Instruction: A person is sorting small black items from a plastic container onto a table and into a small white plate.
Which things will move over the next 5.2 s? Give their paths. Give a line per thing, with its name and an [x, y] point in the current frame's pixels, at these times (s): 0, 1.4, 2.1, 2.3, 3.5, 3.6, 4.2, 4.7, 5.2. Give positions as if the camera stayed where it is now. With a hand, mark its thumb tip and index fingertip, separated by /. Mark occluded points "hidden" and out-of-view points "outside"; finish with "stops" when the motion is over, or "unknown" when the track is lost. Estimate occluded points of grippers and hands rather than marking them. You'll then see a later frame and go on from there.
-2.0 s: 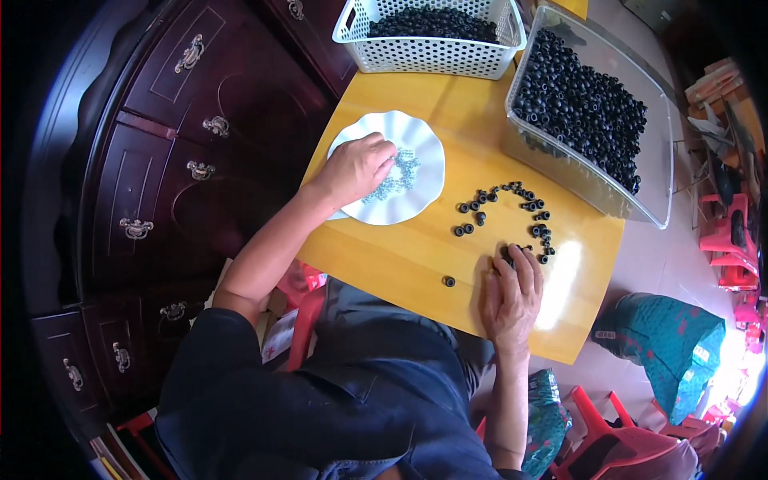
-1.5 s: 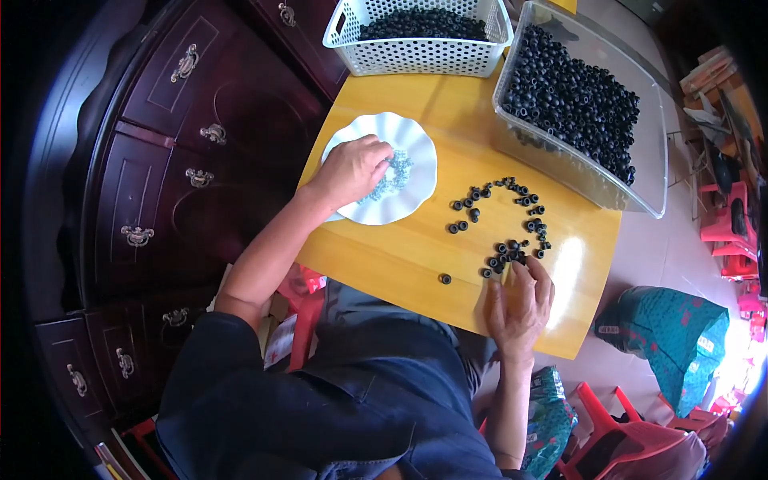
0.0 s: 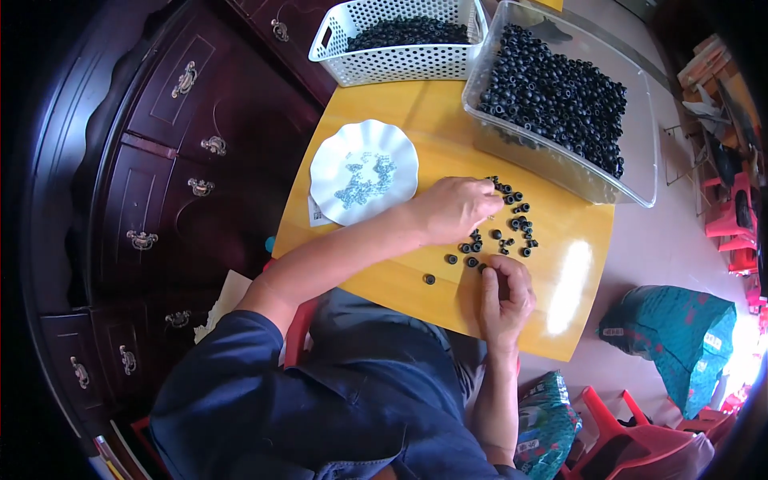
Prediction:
black plastic ring: [482, 268] [481, 267] [485, 270] [485, 270] hidden hidden [482, 288] [529, 280] [526, 274]
left hand: [481, 218]/[487, 212] [473, 211]/[470, 208] [418, 261]/[411, 259] [418, 265]/[412, 260] [464, 279]/[466, 274] [468, 285]/[467, 276] [478, 293]/[486, 274] [500, 258]/[496, 258] [501, 254]/[500, 252]
right hand: [492, 270]/[496, 264] [490, 274]/[491, 268] [506, 241]/[512, 232] [504, 241]/[510, 234] [484, 274]/[471, 268] [485, 276]/[471, 269] [495, 289]/[478, 285] [540, 284]/[527, 276] [538, 280]/[526, 265]

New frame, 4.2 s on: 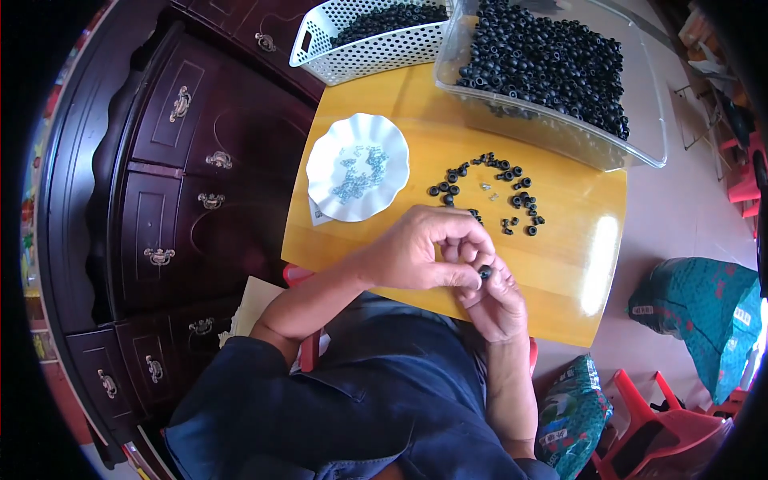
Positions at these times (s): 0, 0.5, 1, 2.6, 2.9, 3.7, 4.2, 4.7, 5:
black plastic ring: [485, 272] [537, 261] [533, 255] [487, 273] [484, 271] [482, 277] [470, 264] hidden hidden
left hand: [476, 278]/[483, 257] [504, 239]/[500, 239] [503, 234]/[503, 232] [479, 285]/[497, 263] [481, 285]/[494, 267] [481, 289]/[487, 278] [466, 279]/[472, 261] [384, 113]/[390, 100] [355, 75]/[357, 70]
right hand: [496, 272]/[479, 270] [547, 264]/[532, 256] [545, 259]/[530, 244] [501, 271]/[486, 267] [494, 270]/[482, 269] [494, 280]/[481, 269] [480, 273]/[471, 264] [482, 273]/[475, 267] [486, 267]/[479, 261]

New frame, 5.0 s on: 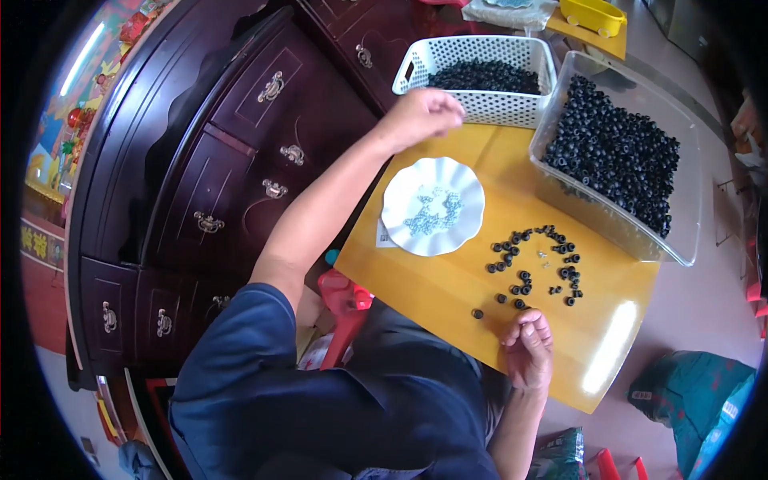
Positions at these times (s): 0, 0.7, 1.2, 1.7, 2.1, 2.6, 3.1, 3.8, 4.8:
left hand: [457, 121]/[458, 116] [422, 190]/[425, 186] [422, 189]/[419, 192] [422, 197]/[423, 193] [426, 200]/[425, 197] [431, 204]/[433, 195] [431, 202]/[428, 198] [433, 197]/[430, 195] [437, 238]/[430, 232]
right hand: [527, 325]/[522, 319] [529, 325]/[525, 321] [529, 326]/[524, 321] [528, 326]/[524, 320] [528, 326]/[524, 320] [526, 323]/[521, 317] [525, 324]/[520, 317] [512, 318]/[509, 313] [454, 227]/[449, 237]

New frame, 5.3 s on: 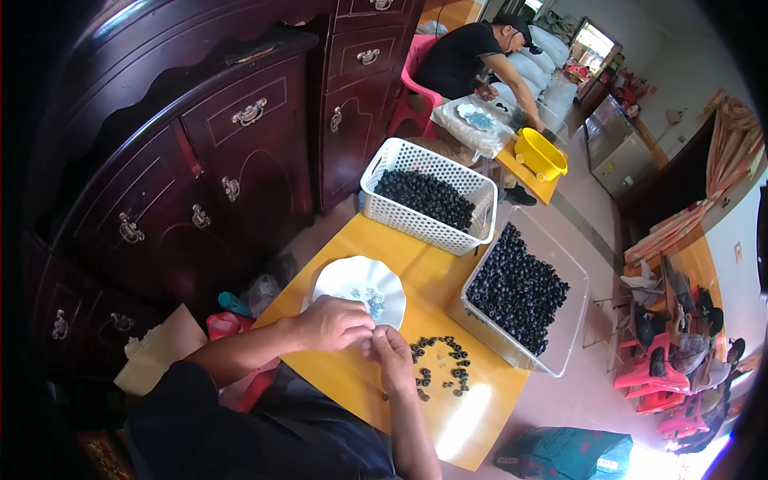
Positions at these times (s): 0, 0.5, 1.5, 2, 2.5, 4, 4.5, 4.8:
black plastic ring: hidden hidden hidden hidden hidden [429, 403] [417, 406] [409, 414]
left hand: [369, 335]/[367, 328] [367, 326]/[363, 323] [351, 300]/[345, 294] [383, 370]/[387, 362] [383, 382]/[383, 377] [414, 402]/[417, 396] [413, 404]/[414, 399] [408, 420]/[405, 411]
right hand: [379, 329]/[367, 337] [375, 331]/[372, 333] [391, 350]/[377, 358] [393, 366]/[378, 372] [425, 391]/[420, 392] [435, 407]/[431, 397] [416, 408]/[412, 399] [409, 418]/[404, 409]

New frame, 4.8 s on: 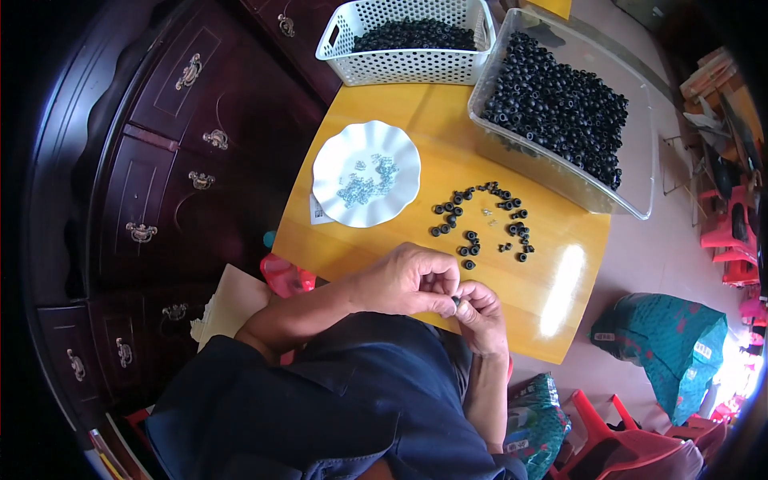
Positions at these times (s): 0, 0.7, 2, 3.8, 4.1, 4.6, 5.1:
black plastic ring: [456, 300] [515, 298] [480, 280] [487, 294] [479, 300] [480, 299] [479, 293]
small black plastic cap: [502, 248] hidden [484, 246] hidden hidden hidden hidden
left hand: [452, 310]/[446, 297] [498, 249]/[497, 247] [474, 247]/[477, 242] [477, 293]/[484, 283] [467, 315]/[492, 297] [473, 313]/[488, 299] [473, 307]/[485, 290]
right hand: [459, 305]/[453, 293] [519, 304]/[506, 293] [491, 287]/[479, 273] [497, 295]/[483, 291] [482, 295]/[473, 300] [489, 300]/[474, 293] [485, 298]/[470, 290]

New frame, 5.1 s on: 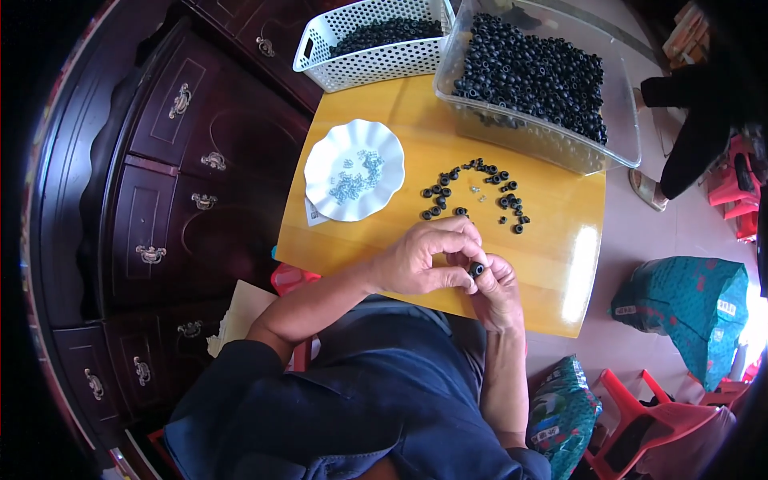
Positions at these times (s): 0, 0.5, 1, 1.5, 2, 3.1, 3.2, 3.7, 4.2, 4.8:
black plastic ring: [476, 269] [476, 268] [477, 271] [474, 280] [430, 176] hidden hidden hidden hidden hidden
black plastic ring: [424, 265] [424, 265] [424, 265] [424, 265] [424, 265] [424, 265] [424, 265] [442, 256] [491, 256] [495, 246]
left hand: [471, 283]/[480, 263] [472, 278]/[483, 264] [477, 277]/[483, 268] [479, 288]/[480, 282] [429, 190]/[434, 175] [428, 273]/[434, 253] [428, 273]/[434, 256] [440, 263]/[443, 252] [471, 240]/[479, 223] [478, 201]/[475, 200]
right hand: [484, 273]/[469, 269] [485, 270]/[475, 272] [490, 270]/[479, 269] [486, 280]/[475, 281] [482, 258]/[471, 255] [496, 257]/[486, 251] [497, 257]/[487, 251] [484, 255]/[470, 248] [498, 256]/[488, 247] [504, 247]/[493, 233]

